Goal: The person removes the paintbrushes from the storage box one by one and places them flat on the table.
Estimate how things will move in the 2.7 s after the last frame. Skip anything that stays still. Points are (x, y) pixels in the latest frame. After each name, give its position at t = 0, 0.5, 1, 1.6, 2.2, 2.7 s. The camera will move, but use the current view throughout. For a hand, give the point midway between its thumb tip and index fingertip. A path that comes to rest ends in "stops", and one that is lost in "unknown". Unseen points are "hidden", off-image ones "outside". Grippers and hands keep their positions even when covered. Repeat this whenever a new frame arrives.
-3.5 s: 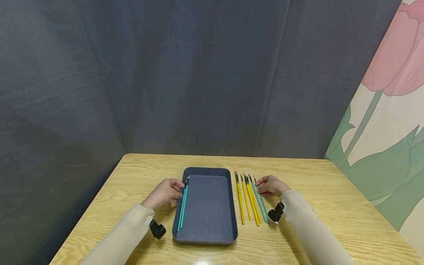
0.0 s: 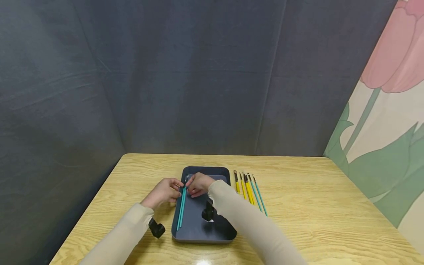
teal paintbrush: (185, 202) (184, 202) (184, 203) (188, 203) (191, 201) (196, 201)

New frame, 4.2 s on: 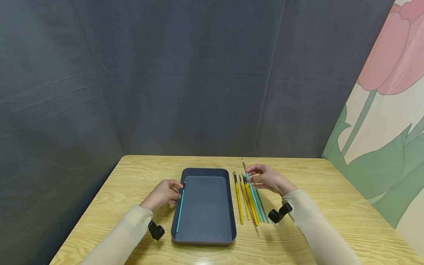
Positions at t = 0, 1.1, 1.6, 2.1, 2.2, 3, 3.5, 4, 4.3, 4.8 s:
teal paintbrush: (252, 189) (266, 197) stops
right hand: (252, 176) (266, 186) (264, 187) (263, 188) (263, 188) (264, 187) (266, 185) (258, 180) (247, 178) (226, 179)

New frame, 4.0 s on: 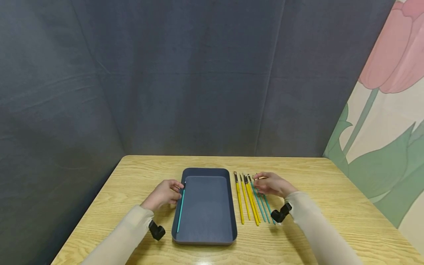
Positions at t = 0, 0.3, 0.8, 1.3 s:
right hand: (259, 180) (248, 178) (227, 179) (203, 184)

